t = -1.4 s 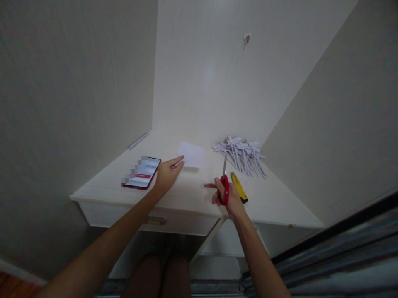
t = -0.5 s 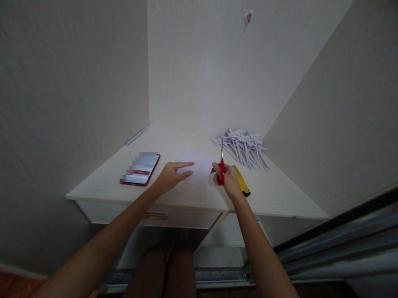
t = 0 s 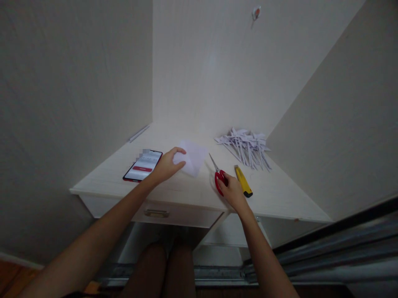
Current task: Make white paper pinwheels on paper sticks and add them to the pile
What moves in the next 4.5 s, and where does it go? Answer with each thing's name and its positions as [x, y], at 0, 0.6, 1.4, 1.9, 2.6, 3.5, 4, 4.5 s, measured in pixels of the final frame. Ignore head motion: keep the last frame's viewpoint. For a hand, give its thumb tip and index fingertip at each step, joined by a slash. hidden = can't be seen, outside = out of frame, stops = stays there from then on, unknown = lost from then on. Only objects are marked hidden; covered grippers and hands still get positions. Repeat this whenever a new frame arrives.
white paper square for a pinwheel: [192, 156] [190, 149] [194, 149] stops
red-handled scissors: [218, 174] [213, 182] [213, 185] [209, 182] stops
left hand: [184, 162]/[185, 154] [184, 155]/[184, 145] [187, 155]/[186, 145] stops
right hand: [218, 179]/[218, 178] [209, 188]/[205, 184] [217, 181]/[206, 193] [214, 178]/[202, 191] [216, 176]/[202, 188] [215, 175]/[201, 190] [212, 174]/[203, 189] [210, 174]/[206, 188]

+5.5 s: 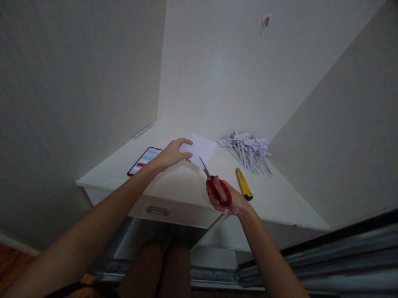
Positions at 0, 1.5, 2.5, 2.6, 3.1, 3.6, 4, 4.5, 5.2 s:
white paper square for a pinwheel: [200, 150] [192, 181] [193, 189] [193, 190] [194, 191] [196, 189] [200, 187] stops
red-handled scissors: [213, 182] [217, 173] stops
left hand: [192, 156]/[194, 144] [185, 185]/[189, 185] [187, 190]/[189, 182] [187, 190]/[192, 182] [187, 192]/[193, 190] [194, 195]/[195, 192] [199, 194]/[198, 192] [198, 199]/[198, 191] [198, 198]/[199, 189]
right hand: [213, 175]/[210, 192] [220, 173]/[222, 175] [202, 182]/[197, 181] [202, 182]/[198, 182] [202, 182]/[196, 181] [216, 181]/[211, 179] [205, 180]/[207, 179] [205, 183]/[209, 182] [206, 186]/[199, 184]

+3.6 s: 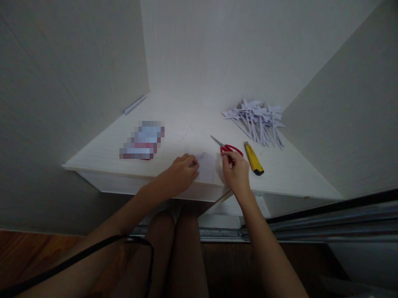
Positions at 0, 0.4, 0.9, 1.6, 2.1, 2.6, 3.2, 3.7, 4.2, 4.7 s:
right hand: [223, 156]/[217, 155] [210, 157]/[213, 155] [210, 159]/[215, 158] [212, 163]/[204, 161] [210, 165]/[202, 163] [210, 165]/[201, 163] [225, 180]/[222, 178] [217, 181]/[214, 176] [215, 174]/[209, 166] [214, 169]/[210, 170]

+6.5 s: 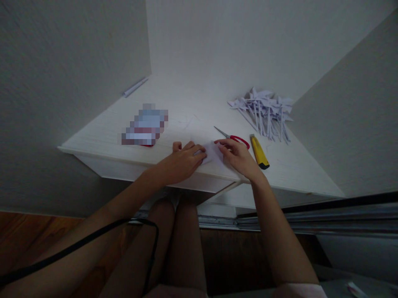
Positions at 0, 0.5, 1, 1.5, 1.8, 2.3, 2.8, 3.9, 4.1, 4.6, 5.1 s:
left hand: [200, 160]/[207, 157] [201, 160]/[208, 157] [201, 160]/[207, 158] [184, 155]/[197, 147] [188, 156]/[197, 154] [201, 150]/[203, 153] [192, 156]/[201, 160] [202, 150]/[206, 145] [203, 150]/[204, 151] [202, 155]/[206, 157] [202, 150]/[207, 149]
right hand: [218, 148]/[213, 144] [216, 155]/[209, 154] [215, 157]/[204, 154] [217, 160]/[207, 155] [216, 158]/[207, 156] [217, 158]/[206, 157] [217, 158]/[206, 157] stops

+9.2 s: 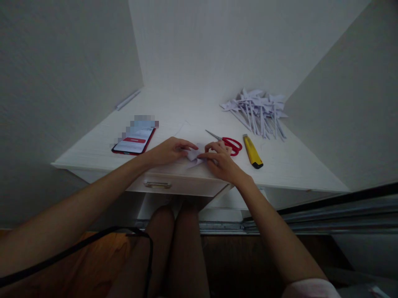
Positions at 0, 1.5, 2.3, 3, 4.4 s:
yellow utility knife: [252, 151] hidden [253, 115] [226, 145] [221, 164]
left hand: [189, 153]/[198, 151] [190, 165]/[195, 163] [191, 165]/[195, 159] [187, 164]/[194, 160] [181, 172]/[191, 171]

